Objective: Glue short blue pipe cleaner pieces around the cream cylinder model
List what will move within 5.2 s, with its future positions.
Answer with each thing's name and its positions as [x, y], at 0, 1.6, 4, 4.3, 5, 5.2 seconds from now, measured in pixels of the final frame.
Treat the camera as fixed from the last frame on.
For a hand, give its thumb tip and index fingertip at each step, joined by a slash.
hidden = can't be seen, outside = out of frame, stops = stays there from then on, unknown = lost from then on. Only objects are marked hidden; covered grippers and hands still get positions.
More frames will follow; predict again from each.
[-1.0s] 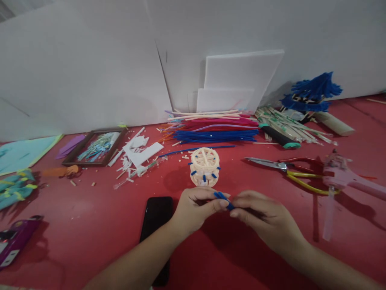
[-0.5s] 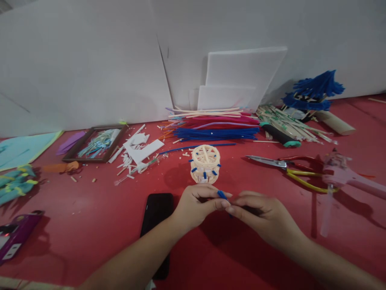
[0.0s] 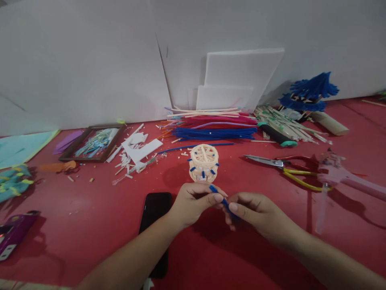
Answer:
bunch of short blue pipe cleaners: [223, 201] [219, 201] [214, 194] [215, 196] [214, 191] [216, 195]
scissors with yellow and red handles: [283, 165] hidden [268, 183] [269, 185] [271, 188] [261, 180]
left hand: [230, 196]/[226, 200] [229, 194]/[225, 200] [224, 187]/[222, 196] [222, 189]/[221, 198] [219, 186]/[221, 194] [225, 186]/[223, 193]

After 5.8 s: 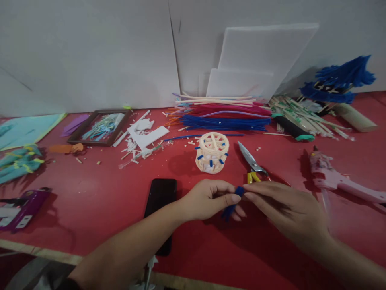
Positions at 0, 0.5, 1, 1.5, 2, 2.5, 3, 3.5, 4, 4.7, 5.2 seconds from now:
bunch of short blue pipe cleaners: [233, 202] [233, 208] [235, 182] [219, 172] [213, 178] stops
scissors with yellow and red handles: [256, 168] [256, 168] [256, 168] [256, 168] [256, 168] [256, 168] [256, 168] [257, 170] [273, 189] [256, 181] [257, 177]
left hand: [249, 198]/[240, 205] [251, 201]/[239, 212] [229, 184]/[233, 185] [214, 184]/[218, 184] [216, 176]/[213, 180] [215, 175]/[209, 181] [214, 175]/[210, 181] [215, 175]/[211, 180] stops
right hand: [249, 191]/[239, 191] [245, 193]/[237, 193] [243, 175]/[241, 180] [224, 164]/[223, 166] [257, 165]/[254, 161] [270, 189]/[271, 186] [283, 190]/[280, 182] [269, 189]/[282, 191] [275, 198]/[302, 192] [256, 187]/[287, 183] [258, 185]/[282, 177]

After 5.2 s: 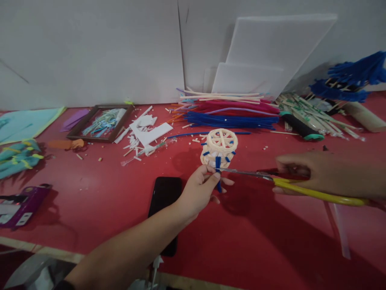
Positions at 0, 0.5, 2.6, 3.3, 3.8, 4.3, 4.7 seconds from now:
bunch of short blue pipe cleaners: [218, 174] [218, 174] [227, 175] [234, 167] [239, 163] [224, 168] [212, 172]
scissors with yellow and red handles: [268, 176] [269, 176] hidden hidden [294, 190] [274, 193] [259, 194]
cream cylinder model: [220, 149] [220, 149] [220, 149] [221, 148] [218, 149] [228, 151] [228, 151]
left hand: [221, 172]/[217, 177] [219, 172]/[218, 176] [234, 176]/[227, 184] [241, 171]/[223, 127] [217, 167]/[204, 134] [198, 164]/[199, 142] [212, 168]/[207, 167]

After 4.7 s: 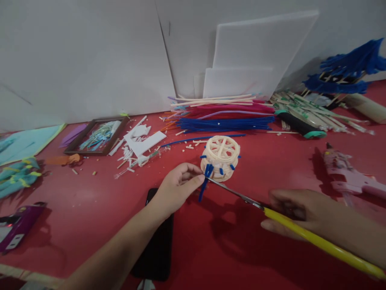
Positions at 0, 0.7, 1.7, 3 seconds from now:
bunch of short blue pipe cleaners: [206, 181] [204, 180] [208, 182] [240, 191]
scissors with yellow and red handles: [258, 205] [254, 203] [264, 206] [316, 232]
left hand: [206, 177]/[201, 176] [207, 182]/[202, 173] [212, 185]/[208, 178] [224, 200]/[219, 185]
right hand: [251, 221]/[286, 219] [249, 210]/[284, 222] [257, 217]/[294, 224] [311, 244]/[348, 262]

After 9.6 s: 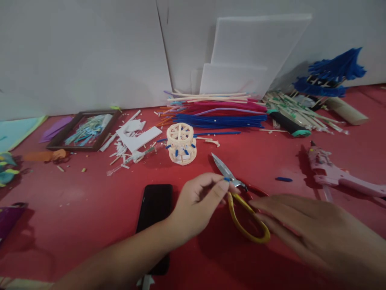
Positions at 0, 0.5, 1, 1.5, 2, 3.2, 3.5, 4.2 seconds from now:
bunch of short blue pipe cleaners: [227, 180] [188, 141] [180, 145] [172, 151] [167, 158] [179, 139] [195, 151] [237, 182]
cream cylinder model: [182, 143] [182, 144] [180, 147] [178, 152] [174, 154] [183, 145] [178, 141] [180, 139]
short blue pipe cleaner piece: hidden hidden hidden hidden hidden [213, 139] [215, 145] [245, 176]
left hand: [233, 178]/[233, 191] [187, 142]/[189, 148] [183, 145]/[180, 153] [177, 154]/[175, 159] [168, 158]/[168, 167] [187, 142]/[176, 148] [177, 135]/[170, 138] [250, 173]/[247, 183]
right hand: [272, 223]/[246, 219] [204, 144]/[201, 138] [201, 127]/[202, 120] [193, 140]/[191, 133] [188, 138]/[185, 130] [217, 144]/[215, 140] [210, 147]/[208, 138] [245, 181]/[246, 174]

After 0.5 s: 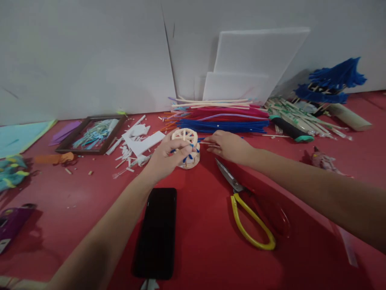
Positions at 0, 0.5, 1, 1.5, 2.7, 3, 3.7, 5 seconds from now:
bunch of short blue pipe cleaners: [192, 146] [185, 149] [177, 156] [172, 162] [184, 144] [200, 155] [241, 186] [248, 190]
cream cylinder model: [186, 148] [185, 152] [183, 157] [179, 159] [188, 150] [183, 145] stops
short blue pipe cleaner piece: hidden hidden hidden hidden [216, 144] [218, 150] [249, 181] hidden
left hand: [191, 147]/[193, 152] [188, 150]/[184, 157] [182, 158]/[180, 163] [174, 162]/[173, 170] [192, 147]/[181, 153] [182, 140]/[175, 142] [254, 177]/[251, 188] [262, 187]/[258, 202]
right hand: [207, 149]/[204, 143] [205, 132]/[205, 125] [196, 145]/[194, 138] [192, 142]/[188, 134] [220, 149]/[218, 145] [213, 151]/[211, 143] [249, 186]/[250, 178] [253, 194]/[242, 185]

